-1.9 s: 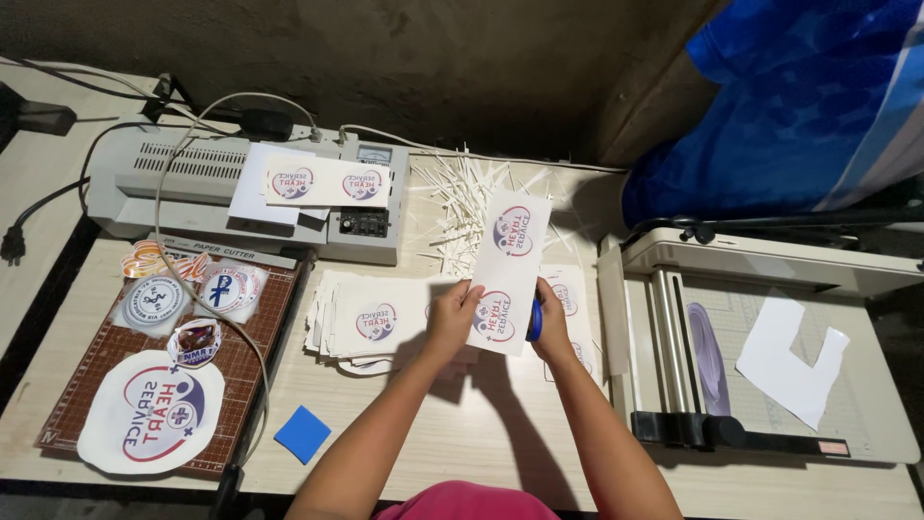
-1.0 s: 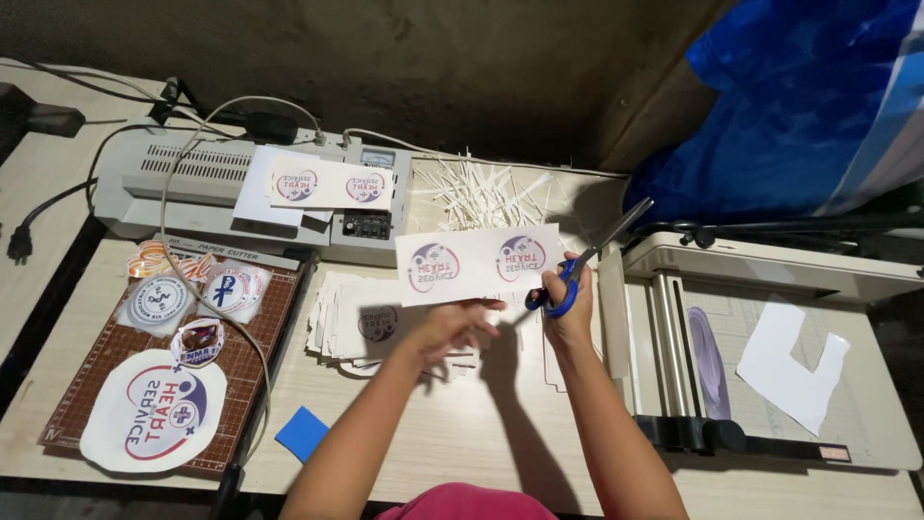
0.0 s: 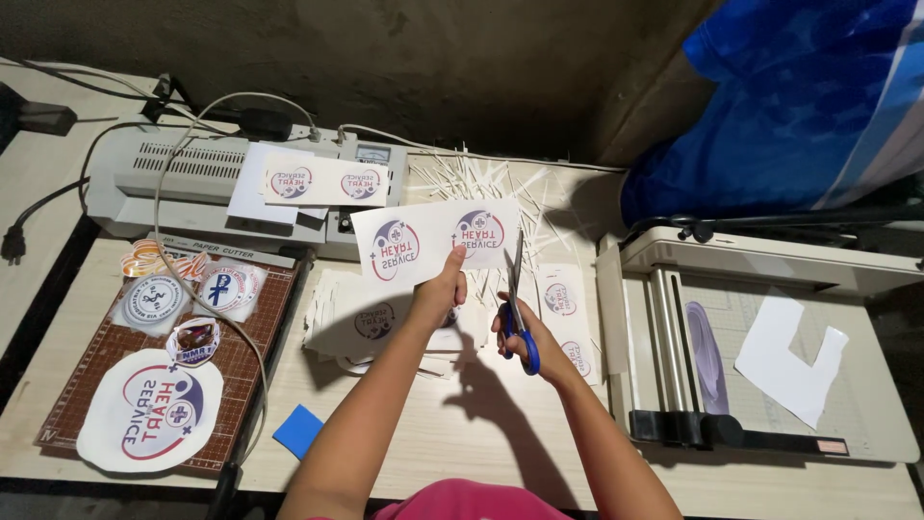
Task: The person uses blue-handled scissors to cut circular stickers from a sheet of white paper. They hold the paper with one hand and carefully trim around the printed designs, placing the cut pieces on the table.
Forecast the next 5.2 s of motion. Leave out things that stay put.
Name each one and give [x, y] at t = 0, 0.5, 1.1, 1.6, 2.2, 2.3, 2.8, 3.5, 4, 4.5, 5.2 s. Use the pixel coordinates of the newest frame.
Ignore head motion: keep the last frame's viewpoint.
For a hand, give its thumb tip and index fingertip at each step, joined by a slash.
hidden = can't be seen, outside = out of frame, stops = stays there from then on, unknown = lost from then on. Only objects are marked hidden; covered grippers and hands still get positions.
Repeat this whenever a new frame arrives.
blue-handled scissors: [514, 300] [510, 301] [519, 290] [529, 290] [552, 255] [536, 262] [505, 307] [490, 312] [501, 302] [508, 312] [529, 310]
white paper strip with two heart logos: [436, 241] [440, 243] [451, 254] [454, 260] [494, 280] [475, 262] [444, 218] [458, 202] [476, 209] [487, 219] [502, 234]
left hand: [461, 248]/[464, 279] [463, 248]/[465, 285] [471, 261]/[468, 300] [468, 282]/[468, 294] [479, 289]/[481, 284] [466, 276]/[464, 266] [426, 247]/[416, 223] [437, 239]/[431, 224] [451, 248]/[445, 230] [462, 254]/[459, 236] [475, 269]/[476, 251]
right hand: [509, 343]/[498, 291] [494, 333]/[496, 309] [503, 319]/[502, 298] [542, 286]/[500, 301] [519, 273]/[533, 252] [512, 280]/[524, 256] [495, 326]/[492, 309] [497, 346]/[473, 323] [489, 331]/[482, 312] [493, 324]/[491, 307] [501, 309]/[500, 292]

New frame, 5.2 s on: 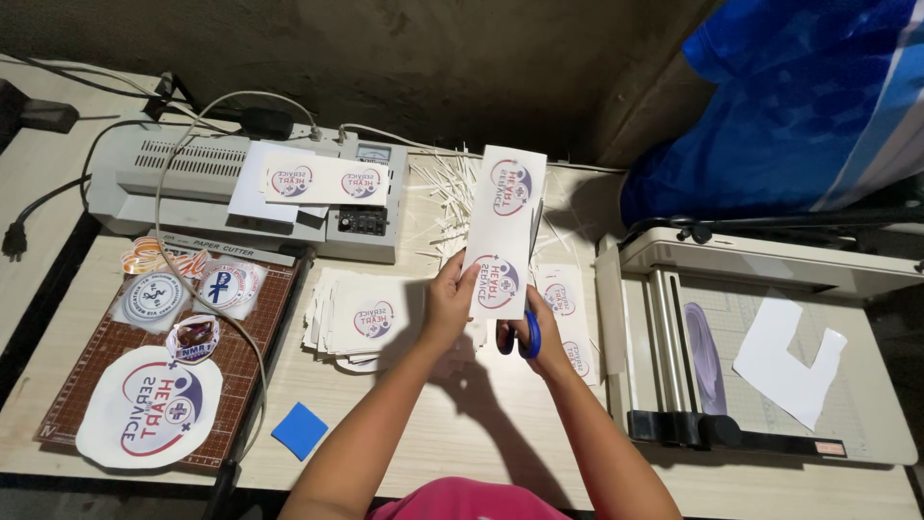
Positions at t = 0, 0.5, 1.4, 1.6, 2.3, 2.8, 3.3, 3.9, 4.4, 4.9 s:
blue-handled scissors: [530, 309] [533, 308] [540, 309] [535, 313] [545, 304] [611, 333] [639, 323] [585, 331] [594, 328] [541, 307]
white paper strip with two heart logos: [504, 234] [511, 248] [514, 270] [511, 273] [482, 284] [522, 298] [567, 317] [574, 311] stops
left hand: [476, 268]/[477, 250] [483, 278]/[484, 260] [488, 299]/[484, 282] [487, 300]/[484, 283] [456, 301]/[460, 294] [507, 316]/[502, 310] [552, 332]/[553, 326] [557, 335]/[544, 316] [557, 340]/[549, 320] [470, 298]/[471, 290]
right hand: [502, 308]/[501, 291] [510, 302]/[506, 284] [517, 300]/[519, 279] [514, 302]/[514, 283] [524, 314]/[536, 298] [597, 351]/[621, 328] [625, 342]/[642, 321] [583, 351]/[594, 326] [575, 342]/[600, 325] [523, 323]/[544, 300]

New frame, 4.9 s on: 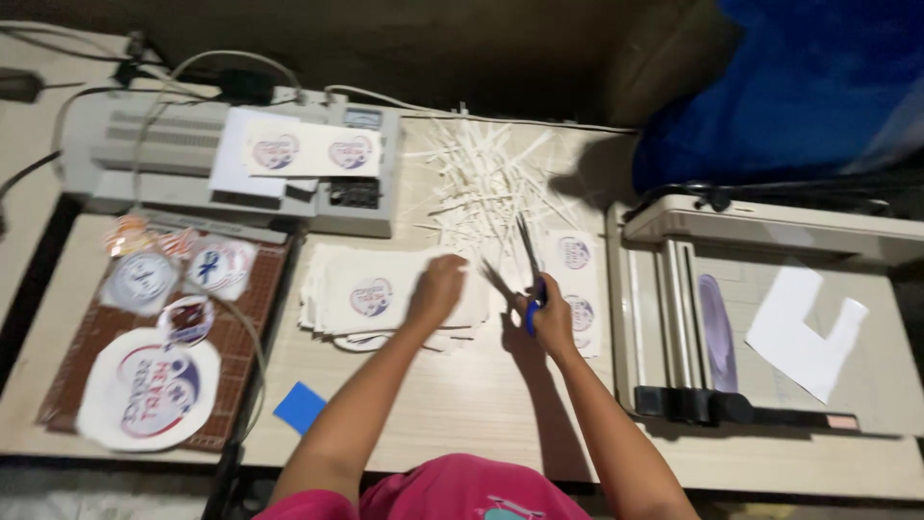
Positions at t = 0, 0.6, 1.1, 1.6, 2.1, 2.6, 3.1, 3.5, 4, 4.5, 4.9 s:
blue-handled scissors: [537, 282] [483, 271] [477, 264] [519, 231] [546, 250] [518, 263] [515, 269] [528, 254] [520, 268] [524, 230] [539, 218]
white paper strip with two heart logos: [400, 293] [400, 293] [407, 285] [431, 236] [446, 199] [446, 195] [450, 195] [465, 205] [462, 215] [477, 268] [480, 204]
left hand: [463, 274]/[464, 265] [425, 319]/[415, 281] [424, 312]/[428, 290] [470, 301]/[469, 284] [452, 211]/[462, 220] [451, 206]/[463, 216] [453, 204]/[463, 216] [464, 217]/[473, 237] [461, 229]/[466, 264] [460, 286]/[454, 291] [465, 238]/[464, 239]
right hand: [519, 299]/[540, 275] [464, 279]/[479, 264] [465, 283]/[477, 261] [498, 249]/[514, 219] [523, 280]/[535, 240] [505, 301]/[502, 257] [496, 295]/[502, 269] [509, 277]/[509, 252] [499, 279]/[500, 262] [506, 260]/[506, 232] [513, 235]/[531, 206]

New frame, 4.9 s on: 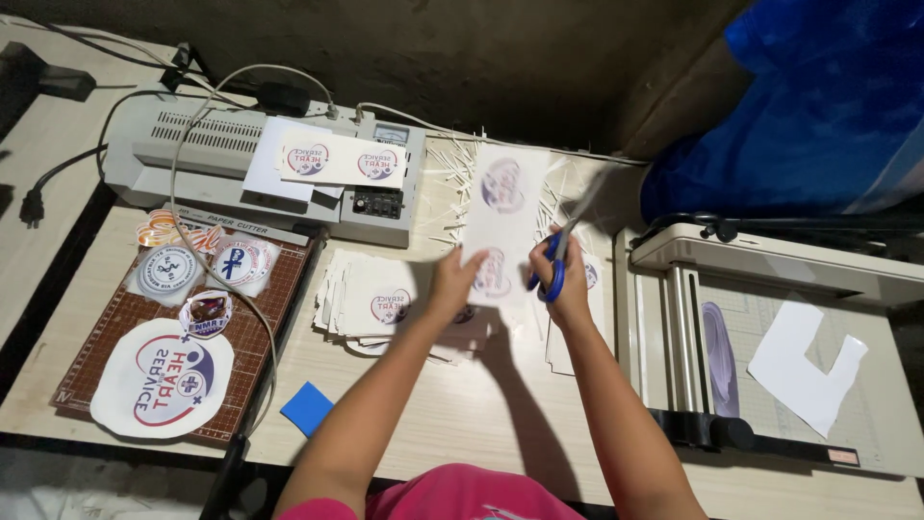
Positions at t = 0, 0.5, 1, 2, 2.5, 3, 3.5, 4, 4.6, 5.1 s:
blue-handled scissors: [560, 240] [514, 308] [515, 306] [531, 307] [540, 308] [545, 296] [537, 285] [540, 250] [552, 242] [515, 293]
white paper strip with two heart logos: [500, 227] [478, 180] [484, 185] [512, 227] [517, 243] [518, 255] [506, 265] [478, 291] [454, 244] [428, 220]
left hand: [487, 257]/[485, 258] [469, 215]/[470, 214] [474, 218]/[473, 218] [492, 254]/[494, 256] [498, 271]/[498, 269] [499, 280]/[500, 277] [490, 290]/[489, 290] [457, 304]/[455, 302] [475, 281]/[478, 292] [448, 230]/[454, 243]
right hand: [535, 255]/[552, 229] [506, 350]/[499, 304] [496, 337]/[499, 312] [511, 315]/[507, 294] [515, 301]/[512, 282] [527, 289]/[526, 269] [517, 286]/[516, 266] [537, 257]/[521, 254] [521, 253]/[542, 229] [505, 335]/[501, 285]

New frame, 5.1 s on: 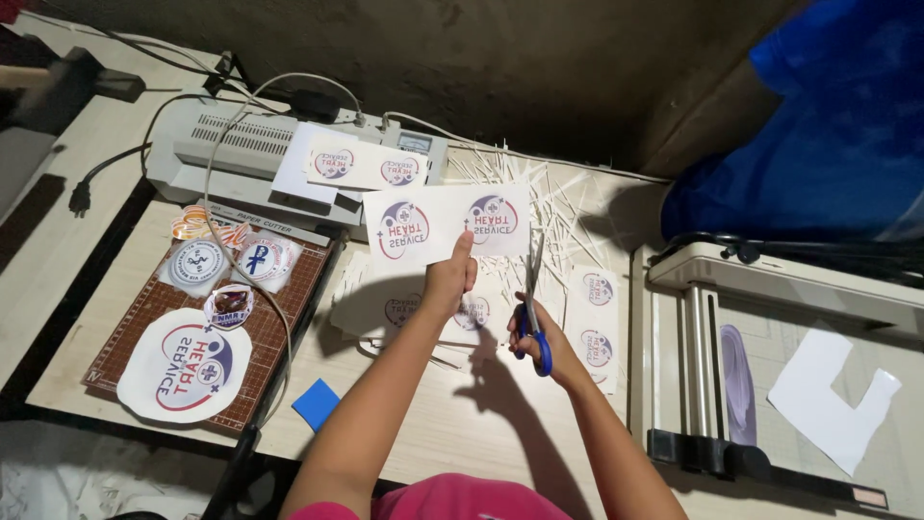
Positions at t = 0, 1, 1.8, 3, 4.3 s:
blue-handled scissors: [530, 300] [532, 289] [532, 294] [585, 226] [529, 288]
white paper strip with two heart logos: [448, 224] [468, 240] [475, 247] [524, 216] [508, 170]
left hand: [467, 234]/[472, 248] [482, 246]/[481, 280] [487, 260]/[481, 292] [497, 256]/[498, 262] [485, 217]/[485, 222]
right hand: [517, 341]/[517, 292] [520, 320]/[516, 289] [515, 315]/[516, 297] [553, 236]/[575, 213] [526, 318]/[510, 290]

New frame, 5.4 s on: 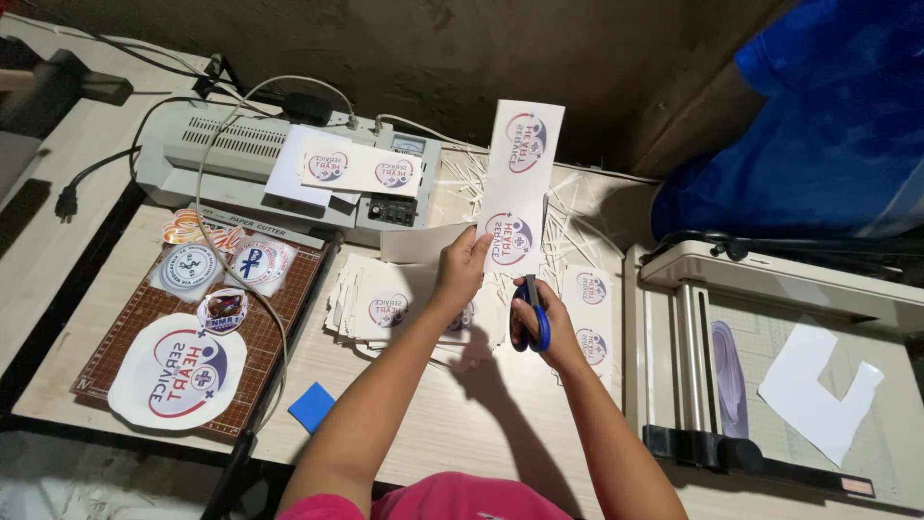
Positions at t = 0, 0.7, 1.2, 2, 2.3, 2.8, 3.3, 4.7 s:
blue-handled scissors: [531, 285] [551, 289] [557, 278] [549, 260] [544, 262] [588, 261] [614, 303] [553, 303]
white paper strip with two heart logos: [517, 188] [532, 211] [533, 216] [520, 223] [516, 226] [550, 265] [594, 316] [594, 316]
white paper strip with two heart logos: [423, 247] [423, 247] [423, 247] [423, 247] [423, 247] [423, 247] [423, 247] [472, 260]
left hand: [491, 236]/[488, 249] [500, 256]/[499, 266] [503, 258]/[507, 260] [497, 263]/[502, 263] [491, 264]/[498, 265] [527, 294]/[530, 299] [503, 280]/[500, 275] [459, 272]/[463, 265]
right hand: [514, 302]/[515, 285] [529, 285]/[527, 265] [534, 269]/[531, 252] [532, 252]/[530, 236] [528, 253]/[526, 241] [562, 271]/[575, 253] [612, 324]/[621, 299] [536, 307]/[546, 297]

